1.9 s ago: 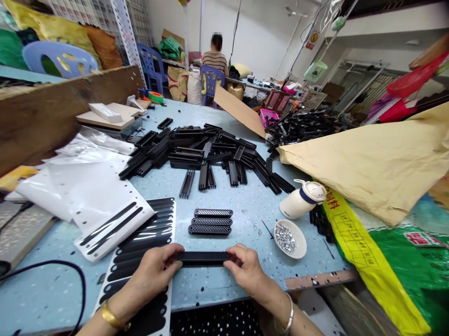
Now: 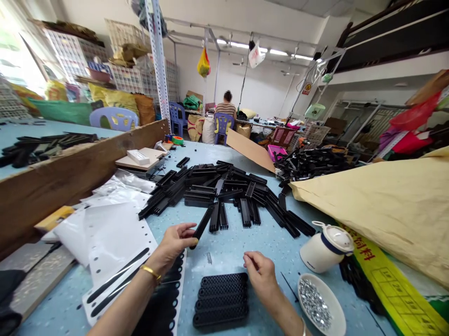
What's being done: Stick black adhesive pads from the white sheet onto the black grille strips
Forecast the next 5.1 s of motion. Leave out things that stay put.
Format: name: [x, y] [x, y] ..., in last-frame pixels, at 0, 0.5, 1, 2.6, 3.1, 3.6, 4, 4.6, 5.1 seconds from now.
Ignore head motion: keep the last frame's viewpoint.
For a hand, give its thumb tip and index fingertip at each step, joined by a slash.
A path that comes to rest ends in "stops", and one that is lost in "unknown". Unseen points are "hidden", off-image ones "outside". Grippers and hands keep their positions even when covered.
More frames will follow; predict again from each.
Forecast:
black grille strip: [202, 225] [221, 247] [227, 262] [228, 276] stops
mostly used white backing sheet: [118, 257] [118, 257] [118, 257] [118, 257] [99, 241] [70, 228] [93, 243] stops
white sheet full of black adhesive pads: [161, 303] [161, 303] [161, 303] [145, 308] [127, 335] [127, 335] [137, 321] [143, 294] [143, 294]
left hand: [199, 236]/[198, 224] [208, 257]/[219, 239] [214, 262]/[216, 271] [167, 298]/[174, 281] [88, 288]/[109, 272] [79, 290]/[88, 262] [166, 329]/[172, 298] [196, 299]/[204, 278] outside
right hand: [243, 255]/[240, 260] [234, 239]/[234, 245] [249, 258]/[240, 260] [314, 305]/[303, 291] unknown

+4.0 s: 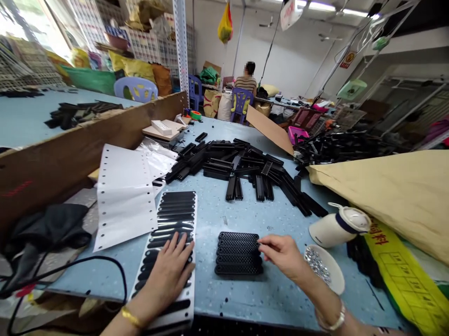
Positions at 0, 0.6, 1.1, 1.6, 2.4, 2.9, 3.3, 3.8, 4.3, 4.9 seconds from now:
white sheet full of black adhesive pads: [168, 252] [173, 233] stops
left hand: [190, 261]/[194, 242] [215, 243]/[221, 231] [244, 291]/[252, 276] [225, 262]/[235, 251] [237, 235]/[240, 240] [226, 233]/[232, 234] [220, 239]/[234, 233] [220, 241]/[236, 234] [220, 242]/[236, 235] [217, 239]/[234, 236]
right hand: [259, 246]/[254, 246] [238, 253]/[232, 251] [246, 240]/[239, 245] [248, 242]/[241, 240] [249, 236]/[244, 241] [252, 232]/[247, 233] [259, 243]/[247, 236] [265, 245]/[256, 242] [269, 245]/[257, 241] [268, 242]/[255, 239]

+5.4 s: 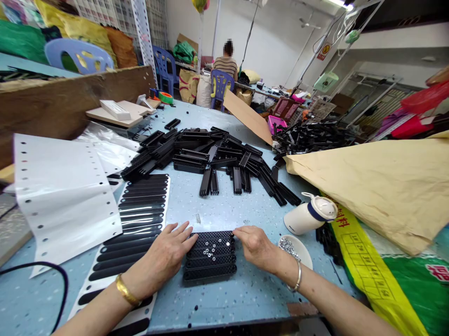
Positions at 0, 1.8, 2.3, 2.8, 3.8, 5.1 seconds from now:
right hand: [243, 240]/[231, 238] [230, 230]/[231, 239] [230, 235]/[228, 238] [229, 234]/[229, 238] [239, 250]/[226, 244] [241, 253]/[229, 243]

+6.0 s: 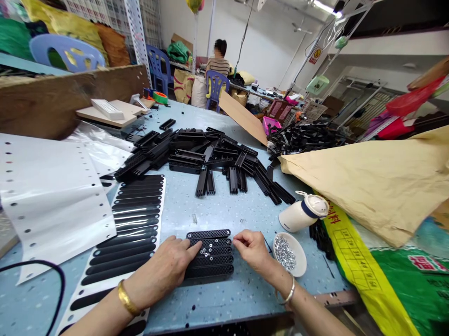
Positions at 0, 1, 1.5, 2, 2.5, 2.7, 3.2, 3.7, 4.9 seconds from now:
thin dark metal pin tool: [267, 244] [267, 244] [267, 244] [267, 244] [267, 244] [267, 244] [259, 236] [251, 230] [236, 240]
left hand: [179, 256]/[201, 247] [181, 257]/[200, 248] [181, 257]/[201, 248] [164, 260]/[190, 247] [161, 262]/[189, 246] [160, 260]/[190, 247] [198, 249]/[214, 242] [215, 248]/[228, 240] [216, 248]/[227, 241]
right hand: [233, 241]/[230, 244] [230, 242]/[228, 248] [236, 236]/[234, 243] [231, 244]/[226, 239] [230, 246]/[225, 242] [230, 245]/[225, 241] [268, 241]/[263, 242] [259, 237]/[254, 236] [240, 243]/[235, 246]

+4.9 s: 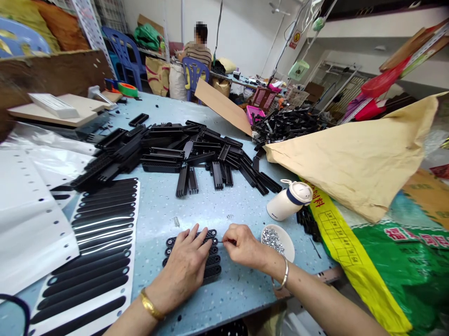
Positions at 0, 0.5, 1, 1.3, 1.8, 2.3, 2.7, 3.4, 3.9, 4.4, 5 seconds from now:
thin dark metal pin tool: [220, 242] [216, 243] [220, 240] [234, 237] hidden hidden hidden [225, 252] stops
left hand: [201, 252]/[213, 243] [202, 252]/[213, 243] [201, 253]/[215, 245] [203, 250]/[214, 244] [165, 266]/[175, 254] [165, 282]/[166, 266] [162, 273]/[172, 261] [160, 281]/[185, 260] [157, 286]/[186, 260] [139, 294]/[172, 267] [137, 295]/[172, 267]
right hand: [227, 242]/[222, 246] [220, 243]/[216, 246] [229, 241]/[225, 246] [245, 238]/[241, 242] [224, 254]/[208, 245] [228, 252]/[213, 248] [222, 249]/[213, 250] [208, 256]/[204, 254] [216, 260]/[205, 251] [233, 264]/[215, 252] [227, 264]/[213, 261]

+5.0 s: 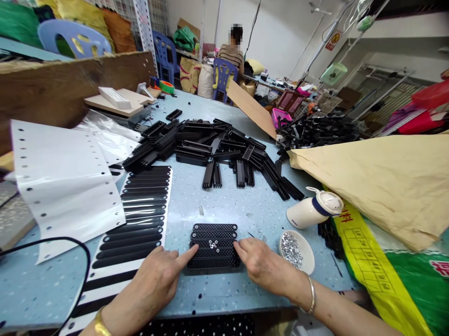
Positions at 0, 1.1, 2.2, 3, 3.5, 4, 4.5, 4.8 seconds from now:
handful of small silver nuts: [213, 245] [213, 245] [216, 253] stops
left hand: [171, 263]/[199, 247] [171, 260]/[196, 247] [190, 274]/[215, 259] [182, 271]/[211, 255] [184, 272]/[211, 254] [169, 271]/[196, 255] [173, 267]/[196, 255] [170, 261]/[196, 255]
right hand: [247, 256]/[234, 251] [251, 262]/[233, 248] [238, 271]/[221, 255] [255, 273]/[236, 252] [255, 273]/[236, 253] [257, 278]/[237, 255] [257, 276]/[237, 254] [255, 273]/[237, 254]

